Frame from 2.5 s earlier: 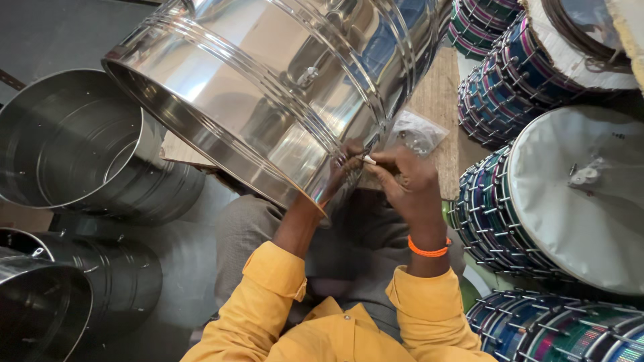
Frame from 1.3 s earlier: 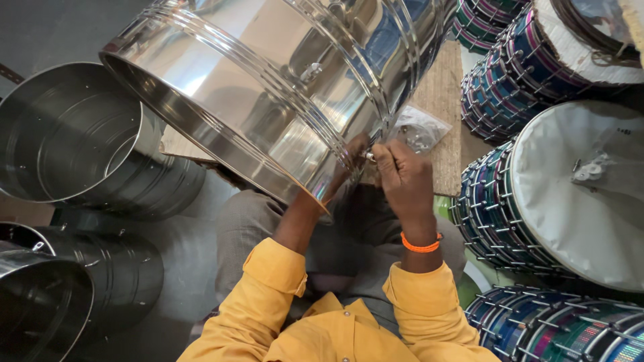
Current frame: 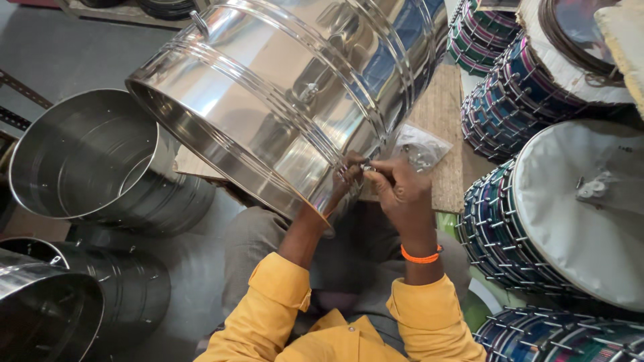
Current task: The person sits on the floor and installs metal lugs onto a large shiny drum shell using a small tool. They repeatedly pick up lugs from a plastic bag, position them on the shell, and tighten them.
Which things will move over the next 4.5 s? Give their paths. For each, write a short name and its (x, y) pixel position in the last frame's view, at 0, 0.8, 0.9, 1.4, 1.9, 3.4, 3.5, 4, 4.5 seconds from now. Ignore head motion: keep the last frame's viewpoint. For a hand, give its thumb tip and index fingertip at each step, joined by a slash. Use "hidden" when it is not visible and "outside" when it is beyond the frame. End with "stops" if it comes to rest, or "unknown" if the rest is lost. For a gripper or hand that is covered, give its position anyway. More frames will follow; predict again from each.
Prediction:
large shiny steel drum shell: (297, 93) (297, 96) (294, 95) (293, 95) (298, 90) (264, 116) (262, 117) (257, 116) (269, 110)
small metal lug: (366, 168) (365, 170) (364, 170) (366, 169) (369, 167) (345, 145) stops
left hand: (357, 171)/(362, 167) (360, 170)/(361, 162) (357, 171)/(358, 160) (358, 171)/(361, 163) (357, 172)/(364, 170) (325, 156)/(340, 134) (279, 141)/(334, 129) (278, 160)/(309, 155) (334, 215)/(326, 193)
right hand: (369, 173)/(376, 164) (366, 174)/(373, 164) (367, 178)/(372, 167) (366, 175)/(375, 165) (371, 173)/(378, 164) (316, 161)/(321, 151) (316, 158)/(329, 153) (360, 140)/(356, 140) (425, 150)/(418, 153)

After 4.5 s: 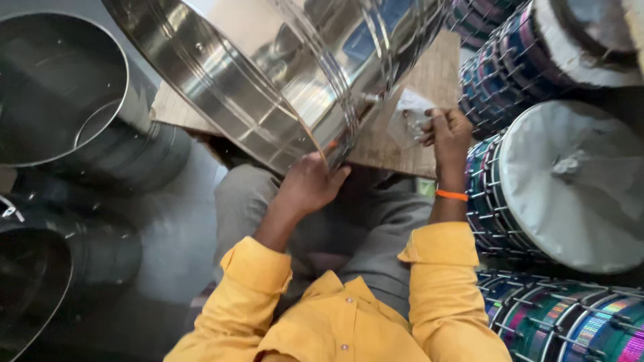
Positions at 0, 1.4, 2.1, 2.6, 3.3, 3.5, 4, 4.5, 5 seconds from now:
large shiny steel drum shell: (287, 50) (310, 44) (299, 47) (284, 53) (303, 45) (303, 45) (303, 45) (303, 45) (291, 58)
clear plastic bag of lugs: (411, 119) (428, 117) (432, 118) (416, 116) (440, 106) stops
small metal lug: hidden hidden hidden (420, 115) (355, 152) (358, 150) (350, 155) (353, 152) (378, 118)
left hand: (347, 171)/(339, 148) (355, 162)/(351, 145) (362, 168)/(354, 155) (344, 170)/(328, 158) (345, 165)/(337, 133) (354, 165)/(350, 149) (342, 163)/(342, 150) (337, 164)/(337, 151) (301, 135)/(298, 126)
right hand: (436, 113)/(429, 115) (415, 123)/(414, 120) (407, 126)/(412, 121) (422, 119)/(421, 114) (365, 151)/(360, 142) (360, 154)/(358, 144) (354, 158)/(353, 150) (355, 159)/(358, 148) (387, 125)/(387, 112)

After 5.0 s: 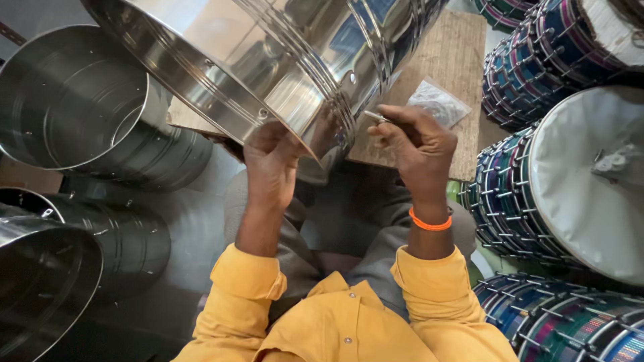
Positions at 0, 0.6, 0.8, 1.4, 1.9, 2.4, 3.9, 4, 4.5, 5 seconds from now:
large shiny steel drum shell: (277, 55) (265, 55) (258, 43) (222, 50) (231, 46) (229, 48) (222, 44) (221, 45) (238, 47) (230, 47)
small metal lug: (375, 117) (361, 87) (352, 83) (340, 83) (345, 78) (334, 73) (319, 76) (318, 75) (318, 78) (314, 82)
left hand: (294, 135)/(291, 126) (296, 102)/(297, 85) (313, 98)/(325, 83) (326, 90)/(328, 75) (334, 91)/(341, 76) (332, 92)/(344, 73) (325, 88)/(336, 65) (326, 84)/(336, 62) (338, 85)/(348, 60) (325, 90)/(339, 63)
right hand: (385, 125)/(385, 110) (371, 90)/(380, 76) (361, 87)/(365, 74) (352, 89)/(352, 75) (357, 85)/(357, 70) (344, 79)/(342, 60) (328, 85)/(323, 62) (325, 85)/(323, 61) (328, 86)/(321, 65) (324, 89)/(319, 68)

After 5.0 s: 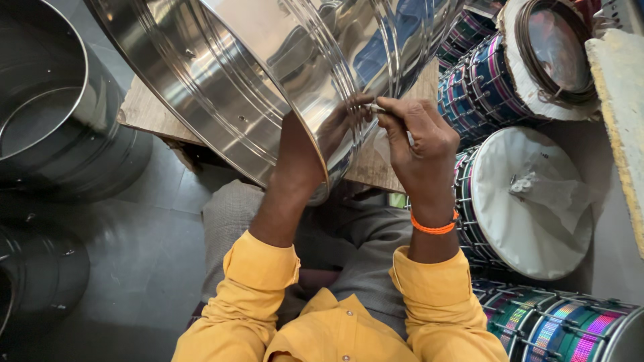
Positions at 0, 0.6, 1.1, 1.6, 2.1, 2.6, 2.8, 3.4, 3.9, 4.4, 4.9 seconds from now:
large shiny steel drum shell: (280, 65) (285, 66) (280, 67) (285, 66) (283, 68) (284, 70) (284, 70) (290, 71) (293, 74) (295, 68) (294, 68)
small metal lug: (375, 108) (373, 109) (370, 112) (373, 110) (371, 113) (371, 112) (370, 112) (366, 123) (370, 127) (369, 123) (365, 130)
left hand: (357, 114)/(368, 93) (350, 125)/(358, 107) (357, 114)/(369, 97) (352, 118)/(363, 101) (349, 122)/(361, 101) (351, 122)/(357, 106) (361, 111)/(369, 95) (353, 125)/(362, 114) (356, 124)/(370, 123) (354, 127)/(363, 123) (306, 104)/(318, 102)
right hand: (381, 114)/(384, 97) (378, 117)/(381, 100) (375, 120)/(378, 103) (378, 119)/(382, 102) (376, 121)/(380, 104) (376, 120)/(380, 103) (375, 121)/(380, 104) (369, 129)/(377, 125) (368, 135)/(379, 122) (368, 125)/(386, 131) (412, 145)/(409, 146)

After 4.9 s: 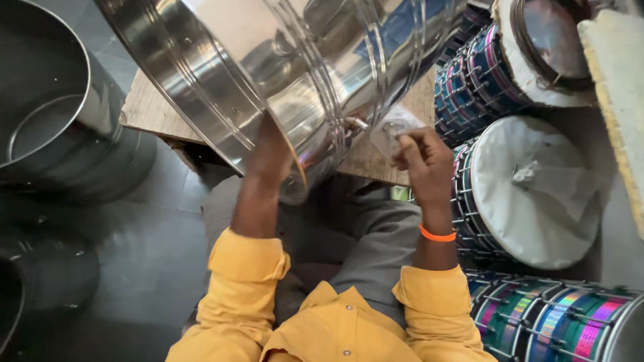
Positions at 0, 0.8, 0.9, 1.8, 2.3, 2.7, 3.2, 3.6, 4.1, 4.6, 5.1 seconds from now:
large shiny steel drum shell: (282, 65) (342, 68) (348, 69) (341, 78) (322, 74) (324, 78) (332, 75) (381, 77) stops
clear plastic bag of lugs: (396, 130) (416, 127) (415, 128) (406, 124) (407, 124) (406, 124) (405, 125) (401, 132) (405, 129) stops
small metal lug: hidden hidden hidden hidden hidden hidden hidden (426, 119) (406, 180) (397, 183) (386, 176)
left hand: (295, 100)/(308, 98) (297, 109)/(275, 67) (299, 131)/(258, 61) (286, 124)/(272, 121) (260, 136)/(240, 133) (266, 147)/(249, 134) (251, 133)/(255, 129) (270, 172)/(257, 153) (414, 196)/(421, 182) (404, 189)/(401, 178) (395, 177)/(388, 172)
right hand: (405, 137)/(402, 138) (398, 134)/(394, 130) (399, 139)/(394, 130) (423, 137)/(426, 126) (404, 137)/(410, 119) (401, 137)/(398, 128) (393, 133)/(392, 131) (426, 120)/(424, 120) (404, 182)/(405, 174) (395, 180)/(391, 176) (390, 174)/(383, 169)

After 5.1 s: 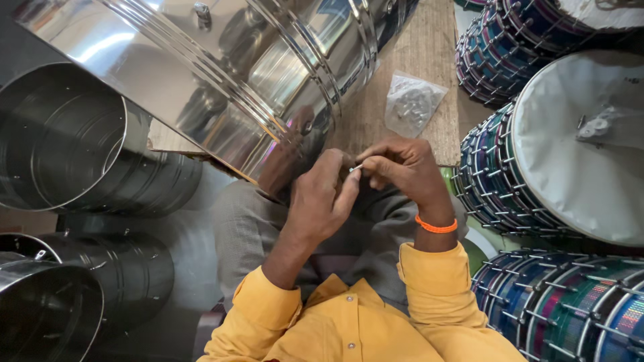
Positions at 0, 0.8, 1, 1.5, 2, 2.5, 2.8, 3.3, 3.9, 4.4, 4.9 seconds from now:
large shiny steel drum shell: (223, 62) (223, 62) (223, 62) (223, 62) (223, 62) (230, 97) (224, 99) (223, 72) (225, 69) (239, 69) (239, 76)
small metal lug: (356, 169) (412, 130) (452, 118) (426, 120) (354, 128) (308, 128) (294, 133) (292, 134) (297, 135) stops
left hand: (355, 172)/(346, 168) (348, 168)/(354, 182) (361, 184)/(361, 186) (369, 191)/(371, 188) (174, 231)/(193, 211) (252, 114)/(239, 97) (255, 119)/(246, 101) (310, 135)/(311, 115) (302, 131)/(314, 118) (332, 126)/(339, 113) (330, 133)/(342, 117)
right hand: (369, 163)/(362, 158) (417, 138)/(422, 129) (450, 119)/(454, 113) (433, 115)/(427, 105) (363, 135)/(359, 121) (322, 134)/(320, 122) (307, 140)/(301, 127) (301, 141)/(299, 125) (306, 141)/(305, 130) stops

